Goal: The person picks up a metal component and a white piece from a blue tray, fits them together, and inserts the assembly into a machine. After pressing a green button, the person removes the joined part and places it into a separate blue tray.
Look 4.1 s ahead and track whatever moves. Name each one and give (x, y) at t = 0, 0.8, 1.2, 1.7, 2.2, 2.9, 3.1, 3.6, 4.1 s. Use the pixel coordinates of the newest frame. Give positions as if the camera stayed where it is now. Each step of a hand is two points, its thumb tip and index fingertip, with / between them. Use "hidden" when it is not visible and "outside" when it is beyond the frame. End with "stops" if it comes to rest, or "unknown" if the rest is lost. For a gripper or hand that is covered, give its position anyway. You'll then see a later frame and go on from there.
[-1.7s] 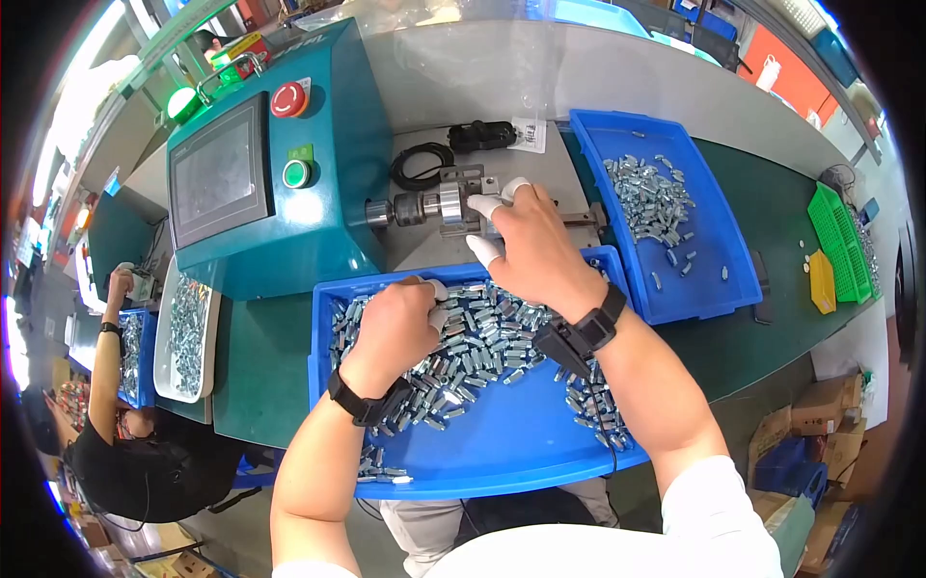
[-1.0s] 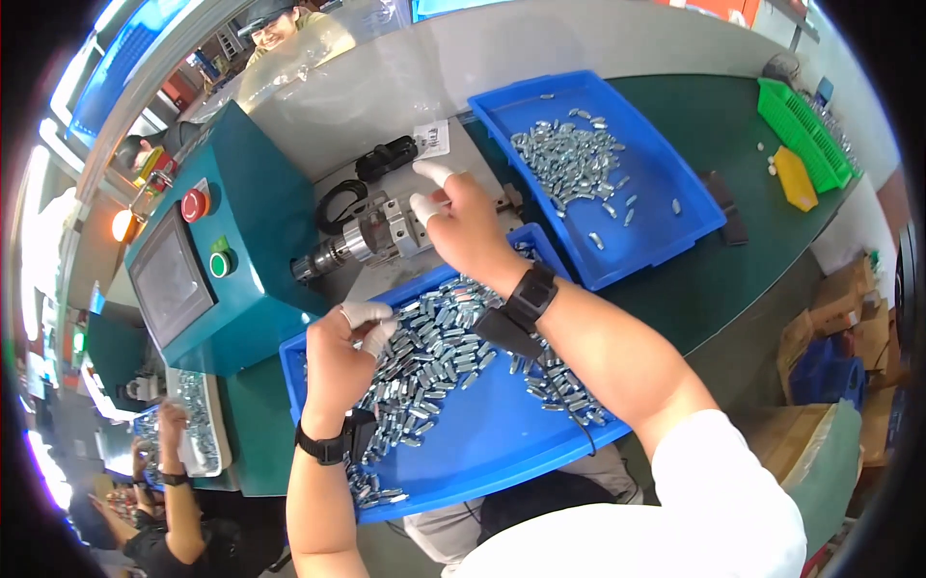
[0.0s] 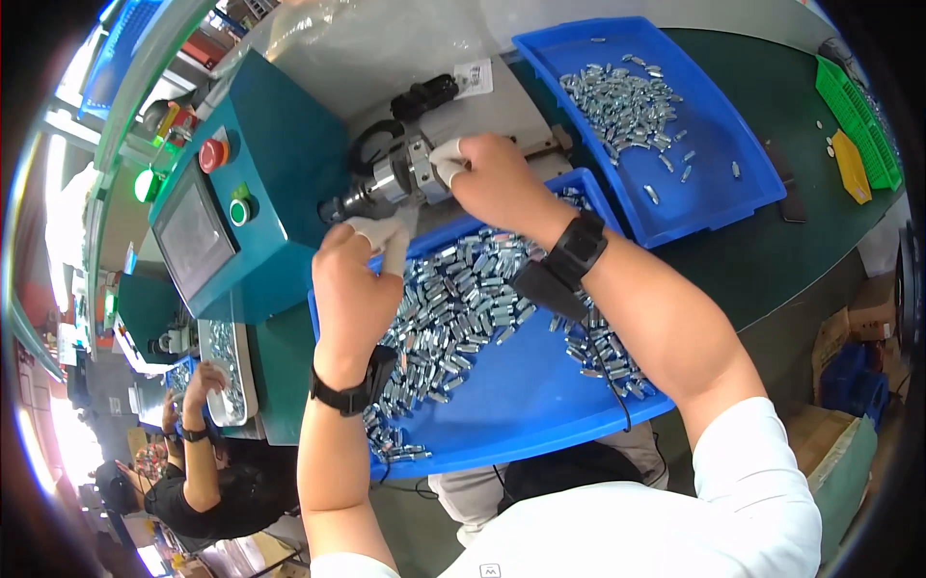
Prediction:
sliding metal fixture block: (430, 168) (427, 182) (429, 178) (430, 168) (466, 167) (446, 177) (445, 173) (416, 172) (422, 179)
small metal component: hidden hidden hidden hidden (435, 295) (436, 156) (429, 163) hidden hidden
left hand: (396, 246)/(398, 228) (419, 321)/(417, 303) (425, 314)/(424, 304) (432, 313)/(427, 304) (425, 303)/(432, 289) (415, 166)/(421, 153) (412, 172)/(422, 160) (432, 281)/(436, 259) (450, 297)/(450, 270)
right hand: (450, 172)/(439, 165) (437, 186)/(426, 173) (440, 186)/(429, 170) (441, 192)/(423, 161) (511, 101)/(527, 72) (452, 152)/(448, 125) (458, 148)/(451, 125) (429, 193)/(414, 180) (434, 188)/(417, 174)

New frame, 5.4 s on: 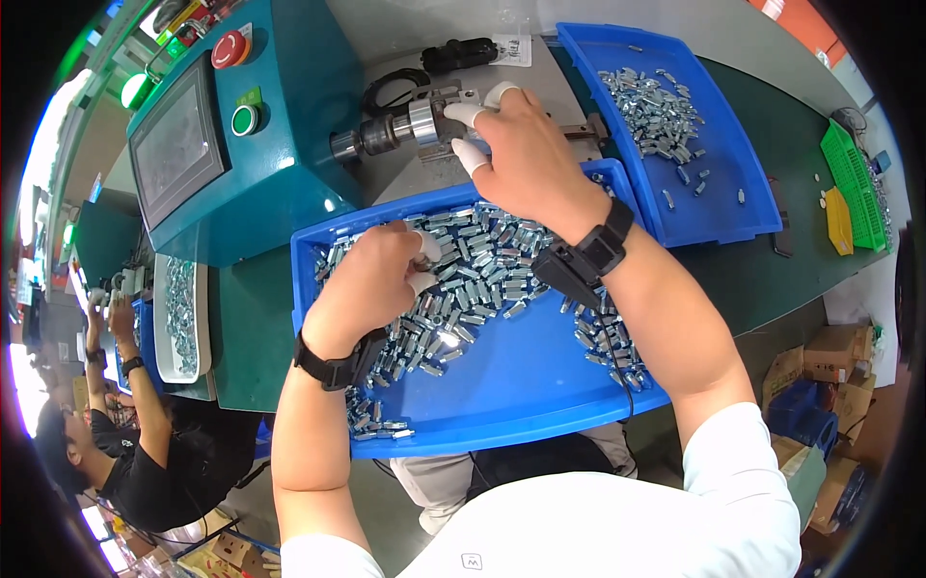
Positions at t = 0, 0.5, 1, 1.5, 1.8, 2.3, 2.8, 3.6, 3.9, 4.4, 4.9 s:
sliding metal fixture block: (454, 124) (491, 127) (491, 127) (484, 130) (453, 121) (451, 129) (448, 129) (479, 129) (479, 129) (477, 133) (460, 129)
small metal component: (430, 266) (452, 232) (471, 109) (466, 99) hidden hidden hidden hidden hidden hidden hidden
small metal component: hidden hidden hidden hidden hidden hidden hidden (440, 244) (438, 228) (468, 107) hidden
left hand: (428, 283)/(433, 262) (447, 253)/(459, 223) (436, 116)/(447, 110) (436, 121)/(451, 113) (424, 246)/(431, 225) (418, 281)/(432, 262) (430, 271)/(451, 252) (435, 252)/(445, 235) (434, 232)/(433, 219) (437, 118)/(452, 104) (433, 131)/(457, 112)
right hand: (463, 147)/(455, 108) (556, 70)/(588, 54) (504, 93)/(528, 58) (492, 111)/(488, 94) (464, 130)/(453, 123) (466, 140)/(446, 126) (469, 137)/(451, 122) (502, 92)/(515, 55) (521, 83)/(538, 53) (492, 96)/(493, 78) (479, 122)/(474, 126)

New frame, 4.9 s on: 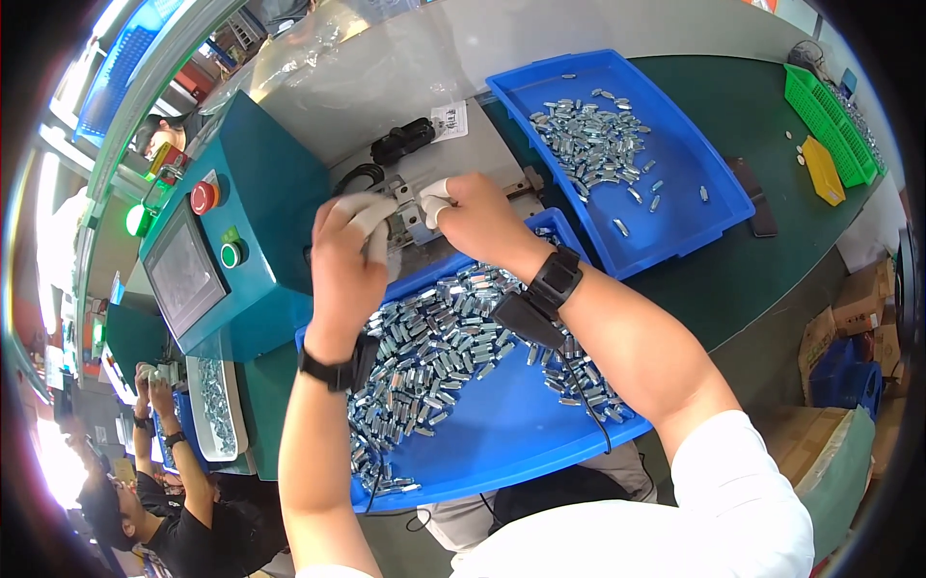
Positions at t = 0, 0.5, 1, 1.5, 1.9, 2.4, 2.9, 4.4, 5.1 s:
sliding metal fixture block: (414, 212) (396, 218) (396, 218) (402, 215) (398, 213) (411, 204) (432, 207) (398, 219) (394, 218)
left hand: (380, 229)/(394, 209) (420, 336)/(423, 315) (437, 347)/(457, 317) (460, 357)/(486, 337) (448, 347)/(467, 323) (444, 344)/(460, 325) (439, 343)/(448, 321) (423, 353)/(423, 331) (429, 357)/(438, 336)
right hand: (425, 205)/(425, 208) (403, 224)/(390, 215) (412, 224)/(394, 215) (417, 220)/(398, 199) (420, 216)/(409, 199) (409, 241)/(402, 213) (498, 121)/(529, 94) (411, 226)/(396, 216) (416, 221)/(404, 209)

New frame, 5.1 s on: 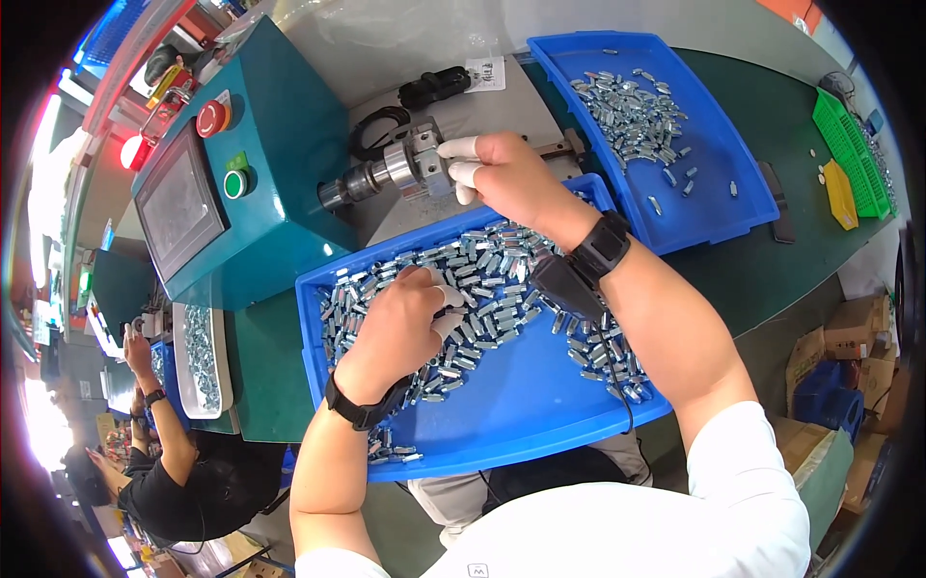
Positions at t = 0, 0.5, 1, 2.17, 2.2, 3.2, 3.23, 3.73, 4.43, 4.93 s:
sliding metal fixture block: (431, 162) (451, 158) (458, 157) (460, 166) (461, 167) (439, 162) (438, 162) (439, 162) (434, 163) (434, 155)
left hand: (448, 316)/(461, 294) (307, 212)/(259, 173) (307, 203)/(260, 169) (307, 212)/(271, 178) (308, 212)/(272, 178) unknown
right hand: (455, 168)/(440, 155) (462, 167)/(455, 144) (463, 149)/(454, 122) (452, 138)/(454, 135) (452, 137)/(455, 135) (454, 161)/(442, 155) (453, 162)/(440, 156) (450, 161)/(437, 154) (450, 163)/(435, 169) (454, 168)/(436, 143)

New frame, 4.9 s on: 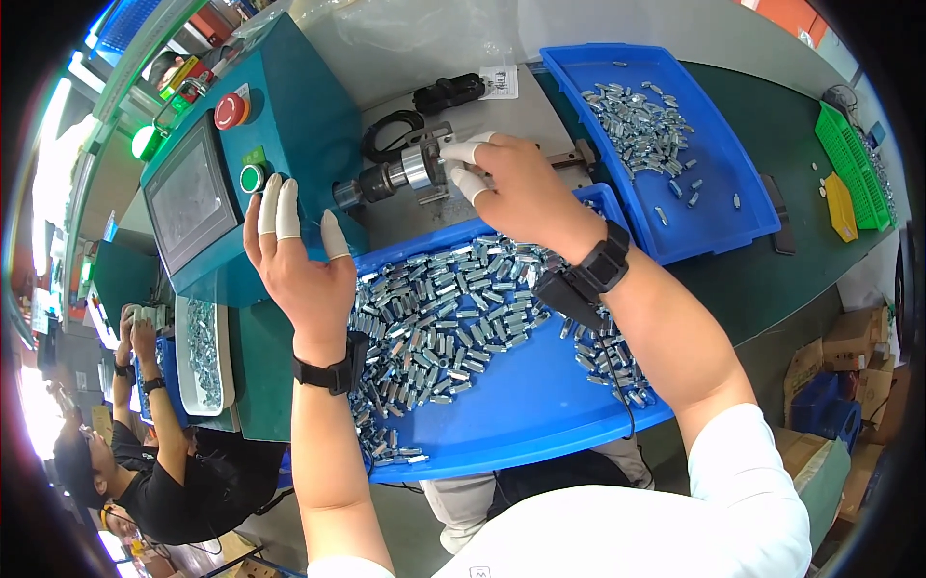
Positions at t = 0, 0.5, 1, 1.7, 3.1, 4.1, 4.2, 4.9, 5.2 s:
sliding metal fixture block: (441, 160) (460, 166) (478, 164) (478, 164) (442, 164) (441, 169) (441, 169) (459, 166) (459, 166)
left hand: (318, 217)/(293, 180) (383, 237)/(383, 217) (430, 276)/(436, 257) (394, 292)/(405, 279) (424, 264)/(434, 240) (429, 284)/(452, 257) (425, 290)/(448, 261) (428, 289)/(444, 271) (442, 282)/(456, 262)
right hand: (461, 174)/(443, 149) (455, 165)/(454, 121) (570, 88)/(584, 73) (509, 110)/(514, 84) (456, 170)/(446, 175) (462, 172)/(447, 159) (462, 172)/(450, 155) (457, 161)/(463, 109) (514, 109)/(547, 65)

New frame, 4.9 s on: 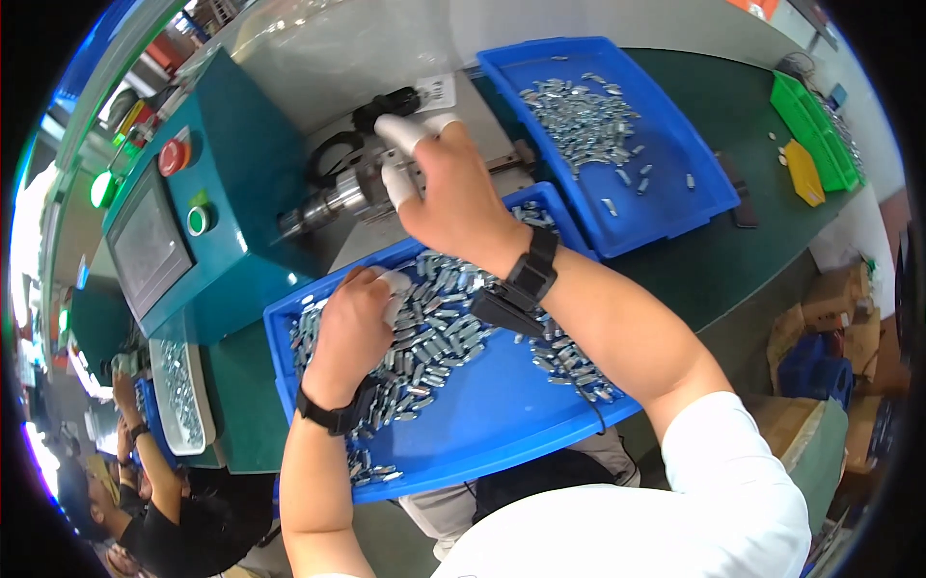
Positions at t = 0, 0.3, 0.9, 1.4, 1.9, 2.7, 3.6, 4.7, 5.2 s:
sliding metal fixture block: (391, 184) (391, 184) (414, 179) (390, 178) (385, 184) (386, 182) (429, 176) stops
small metal component: (401, 293) (410, 282) (400, 165) hidden hidden hidden hidden hidden hidden
bunch of small metal components: (573, 367) (573, 367) (573, 367) (573, 367) (573, 367) (573, 367) (573, 367) (565, 348) (540, 321)
left hand: (387, 306)/(401, 286) (398, 299)/(409, 277) (358, 180)/(366, 170) (387, 259)/(392, 235) (419, 323)/(420, 300) (419, 322)/(421, 301) (424, 317)/(428, 297) (549, 417)/(556, 406) (553, 394)/(568, 378)
right hand: (400, 176)/(402, 122) (455, 115)/(486, 66) (426, 152)/(414, 128) (407, 180)/(402, 185) (400, 196)/(382, 178) (401, 188)/(389, 165) (537, 76)/(552, 63) (517, 71)/(496, 56) (519, 70)/(480, 64)

